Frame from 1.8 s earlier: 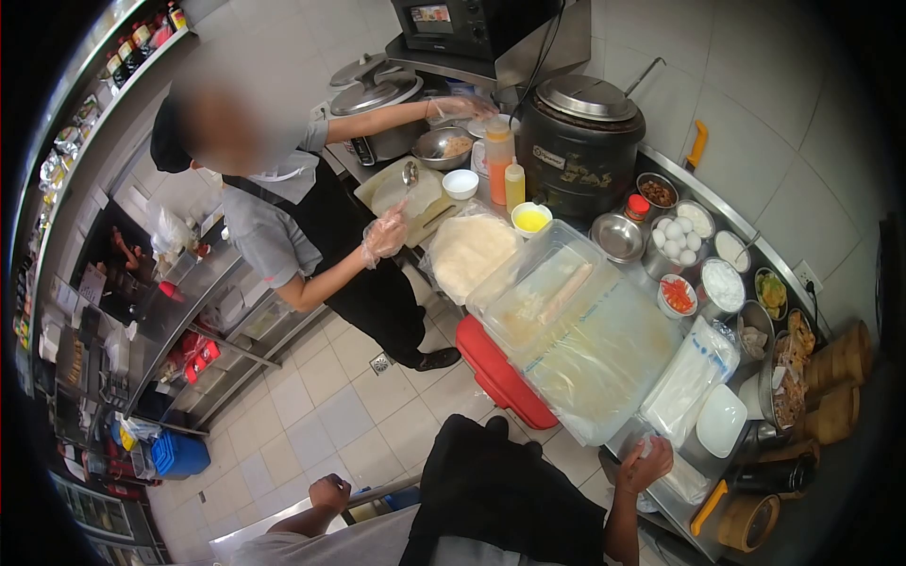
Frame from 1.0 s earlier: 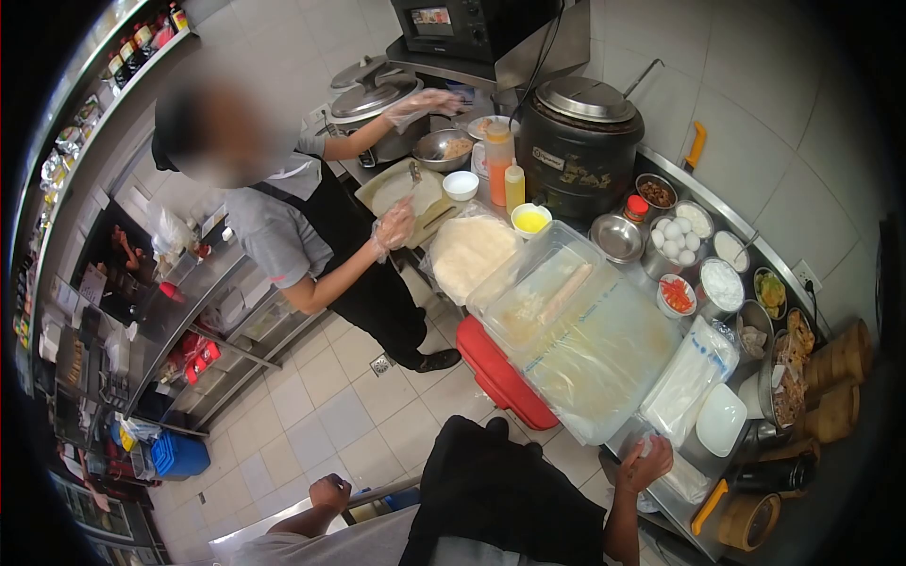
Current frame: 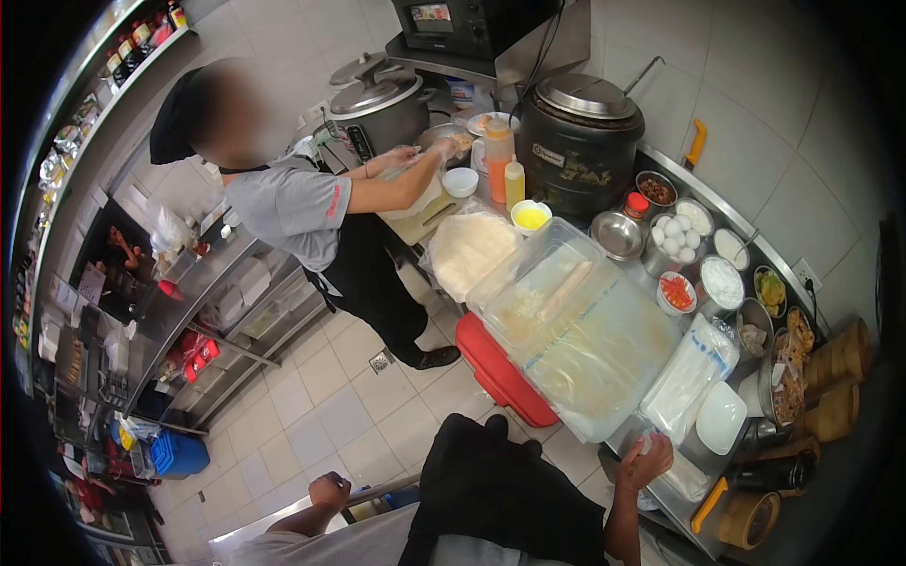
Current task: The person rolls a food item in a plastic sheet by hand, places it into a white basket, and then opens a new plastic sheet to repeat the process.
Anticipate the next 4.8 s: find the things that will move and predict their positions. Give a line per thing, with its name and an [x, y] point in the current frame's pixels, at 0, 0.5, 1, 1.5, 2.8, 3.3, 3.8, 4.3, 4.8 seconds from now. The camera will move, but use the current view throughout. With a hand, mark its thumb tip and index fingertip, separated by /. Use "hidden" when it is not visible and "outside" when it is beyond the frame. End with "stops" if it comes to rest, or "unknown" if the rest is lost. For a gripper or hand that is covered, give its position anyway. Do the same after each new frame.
spring roll: [565, 290] [565, 290] [565, 290] [565, 290] [565, 290] [565, 290] [565, 290] [546, 284] [550, 291]
right hand: [643, 437]/[654, 432] [643, 437]/[655, 432] [643, 437]/[654, 433] [643, 436]/[655, 432] [571, 384]/[591, 365] [524, 337]/[557, 302] [533, 323]/[562, 293] [564, 281]/[553, 270] [556, 294]/[551, 284]

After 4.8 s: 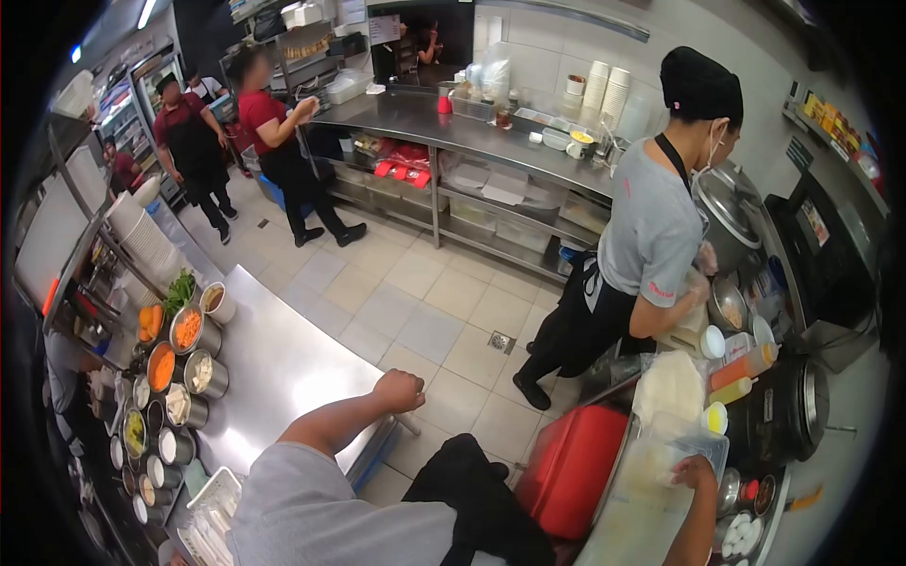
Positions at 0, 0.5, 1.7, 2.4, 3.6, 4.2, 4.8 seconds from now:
spring roll: [671, 474] [673, 472] [701, 449] [641, 533] [613, 539] stops
left hand: [421, 393]/[412, 389] [421, 394]/[411, 391] [425, 392]/[417, 389] [543, 417]/[546, 414] [626, 510]/[637, 516] [620, 509]/[638, 516] [627, 509]/[630, 508]
right hand: [671, 480]/[676, 470] [672, 477]/[680, 464] [699, 447]/[703, 443] [655, 523]/[653, 524] outside/[614, 565] [594, 563]/[613, 565] [603, 562]/[605, 562]

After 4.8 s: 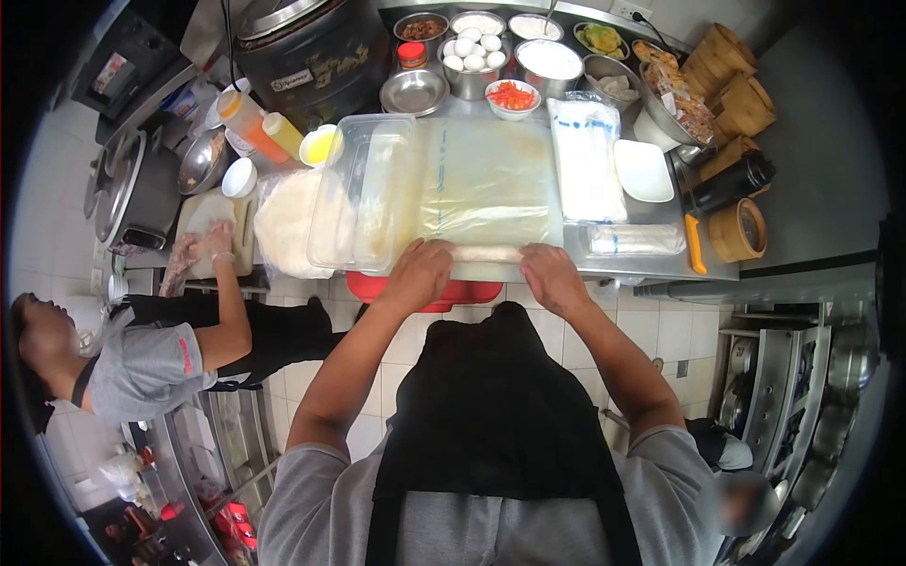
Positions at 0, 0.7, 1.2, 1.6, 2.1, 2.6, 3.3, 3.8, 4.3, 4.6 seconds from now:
left hand: [446, 263]/[445, 260] [436, 240]/[437, 234] [438, 245]/[436, 239] [430, 228]/[431, 219] [477, 244]/[479, 231] [481, 247]/[482, 230] [458, 246]/[459, 226] [446, 245]/[442, 227] [473, 217]/[472, 215] [462, 226]/[458, 222]
right hand: [526, 264]/[525, 261] [526, 234]/[526, 228] [532, 243]/[535, 238] [530, 225]/[531, 217] [529, 225]/[534, 217] [532, 222]/[534, 217] [509, 244]/[509, 226] [527, 246]/[529, 227] [492, 248]/[487, 228] [494, 246]/[488, 226]

